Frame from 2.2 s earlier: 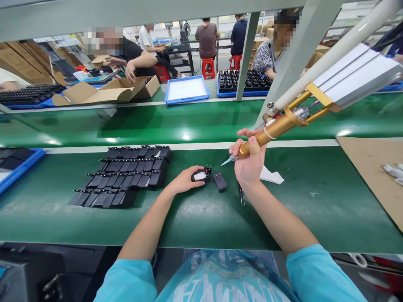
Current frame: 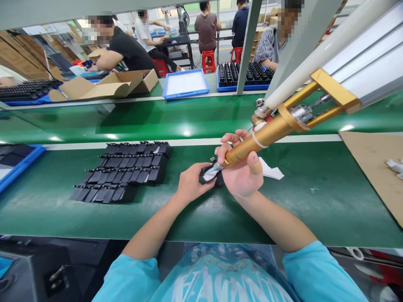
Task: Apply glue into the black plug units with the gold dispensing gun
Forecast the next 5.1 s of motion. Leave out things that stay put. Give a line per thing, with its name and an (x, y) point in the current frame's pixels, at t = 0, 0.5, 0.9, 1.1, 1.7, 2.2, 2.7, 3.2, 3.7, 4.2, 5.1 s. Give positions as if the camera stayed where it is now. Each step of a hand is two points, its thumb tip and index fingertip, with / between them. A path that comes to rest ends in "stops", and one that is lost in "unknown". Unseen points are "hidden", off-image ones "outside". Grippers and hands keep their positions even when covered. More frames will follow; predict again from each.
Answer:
gold glue dispensing gun: (271, 133) (272, 134) (272, 129) (271, 126) (271, 126) (272, 125) (272, 125) (271, 125) stops
black plug unit: (209, 174) (210, 175) (203, 169) (195, 165) (195, 167) (195, 168) (198, 167) (201, 168) (193, 165) (186, 170) (180, 168)
left hand: (213, 178)/(209, 165) (214, 179)/(209, 166) (208, 173)/(202, 163) (201, 171)/(196, 164) (200, 163)/(201, 159) (197, 165)/(201, 159) (202, 166)/(201, 164) (204, 173)/(204, 161) (188, 156)/(194, 149) (182, 163)/(191, 149) (176, 157)/(189, 149)
right hand: (250, 152)/(238, 135) (254, 154)/(234, 142) (255, 148)/(238, 135) (259, 143)/(242, 129) (259, 141)/(243, 129) (258, 141)/(242, 128) (257, 141)/(243, 128) (258, 139)/(244, 126) (253, 135)/(251, 128) (252, 134)/(250, 131) (250, 135)/(249, 132)

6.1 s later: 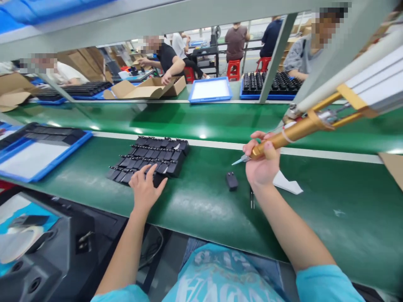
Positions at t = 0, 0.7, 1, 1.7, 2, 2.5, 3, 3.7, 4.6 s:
black plug unit: (232, 180) (222, 175) (223, 176) (227, 181) (226, 182) (226, 182) (228, 182) (224, 173) (222, 169)
left hand: (167, 177)/(159, 165) (227, 179)/(230, 166) (228, 175)/(232, 172) (232, 180)/(236, 180) (233, 183)/(237, 179) (233, 192)/(236, 176) (229, 179)/(231, 171) (228, 179)/(227, 168) (225, 174)/(222, 162)
right hand: (266, 142)/(266, 140) (270, 138)/(271, 136) (270, 137)/(270, 136) (270, 136)/(270, 135) (268, 137)/(270, 135) (267, 137)/(270, 135) (267, 137)/(270, 135) (267, 141)/(272, 132) (272, 143)/(261, 138)

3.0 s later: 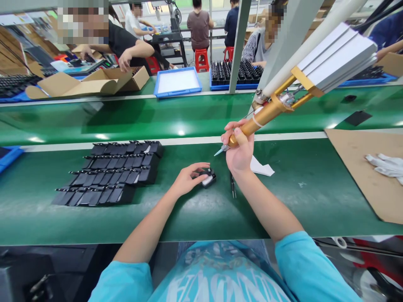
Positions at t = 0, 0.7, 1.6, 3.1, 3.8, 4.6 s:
gold glue dispensing gun: (261, 117) (259, 121) (259, 124) (255, 129) (257, 125) (257, 125)
black plug unit: (207, 178) (203, 170) (198, 166) (205, 169) (196, 170) (197, 172)
left hand: (208, 175)/(210, 166) (208, 175)/(205, 164) (203, 171)/(199, 159) (211, 174)/(206, 161) (202, 175)/(201, 165) (202, 172)/(206, 161)
right hand: (236, 129)/(239, 126) (236, 133)/(240, 123) (240, 135)/(230, 130) (239, 144)/(226, 134) (244, 137)/(233, 125) (243, 136)/(234, 125)

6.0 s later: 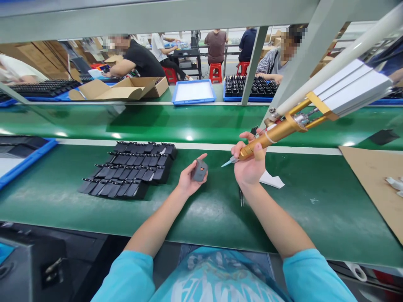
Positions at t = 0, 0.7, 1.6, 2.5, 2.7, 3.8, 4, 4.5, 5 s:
gold glue dispensing gun: (276, 133) (276, 132) (281, 127) (277, 129) (277, 129) (275, 132) (273, 135) stops
black plug unit: (200, 171) (145, 192) (149, 192) stops
black plug unit: (254, 132) (254, 132) (228, 132) (223, 180) (219, 184) (219, 179) (213, 174) stops
left hand: (196, 159)/(205, 155) (154, 188)/(145, 179) (228, 141)/(219, 128) (215, 182)/(219, 171) (216, 175)/(219, 176) (218, 186)/(216, 172) (214, 180)/(211, 170) stops
right hand: (255, 143)/(255, 133) (256, 141)/(253, 140) (260, 134)/(259, 134) (256, 135)/(256, 136) (255, 136)/(255, 137) (250, 142)/(256, 135) (251, 143)/(249, 136) (254, 145)/(247, 144) (255, 147)/(247, 138)

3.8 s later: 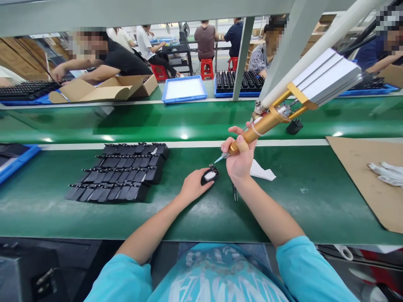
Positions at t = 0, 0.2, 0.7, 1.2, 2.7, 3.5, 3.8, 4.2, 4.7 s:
black plug unit: (210, 175) (203, 171) (200, 170) (202, 171) (200, 173) (203, 177) (204, 176) (190, 169) (172, 176)
left hand: (212, 183)/(210, 169) (208, 177)/(205, 167) (206, 176)/(202, 166) (207, 177)/(204, 166) (206, 177)/(206, 165) (210, 180)/(214, 173) (207, 172)/(207, 165) (187, 159)/(194, 157) (169, 170)/(176, 161)
right hand: (238, 136)/(244, 130) (239, 138)/(238, 131) (242, 139)/(236, 139) (242, 141)/(235, 132) (246, 140)/(237, 131) (244, 140)/(237, 130) (244, 138)/(238, 129) stops

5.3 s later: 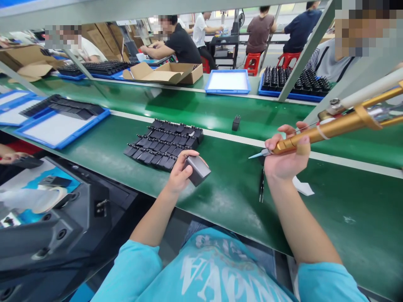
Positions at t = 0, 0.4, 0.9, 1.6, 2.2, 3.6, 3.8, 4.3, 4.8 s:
gold glue dispensing gun: (331, 129) (330, 130) (311, 135) (332, 129) (327, 129) (330, 127) (330, 127) (328, 130) (329, 130)
black plug unit: (197, 169) (206, 174) (171, 173) (182, 167) hidden hidden hidden hidden hidden
black plug unit: (236, 123) (236, 123) (236, 123) (236, 123) (225, 118) (243, 169) (241, 172) (241, 159) (240, 159)
left hand: (191, 167)/(196, 155) (208, 174)/(210, 163) (181, 176)/(179, 164) (200, 133)/(195, 119) (219, 124)/(217, 117) (236, 164)/(237, 163) (237, 179)/(238, 169) (237, 166)/(236, 155) (237, 166)/(236, 156)
right hand: (306, 135)/(299, 127) (305, 136)/(300, 127) (303, 135)/(297, 128) (303, 134)/(305, 124) (297, 134)/(297, 130) (296, 132)/(297, 130) (295, 133)/(297, 131) (301, 138)/(291, 131) (303, 138)/(291, 131)

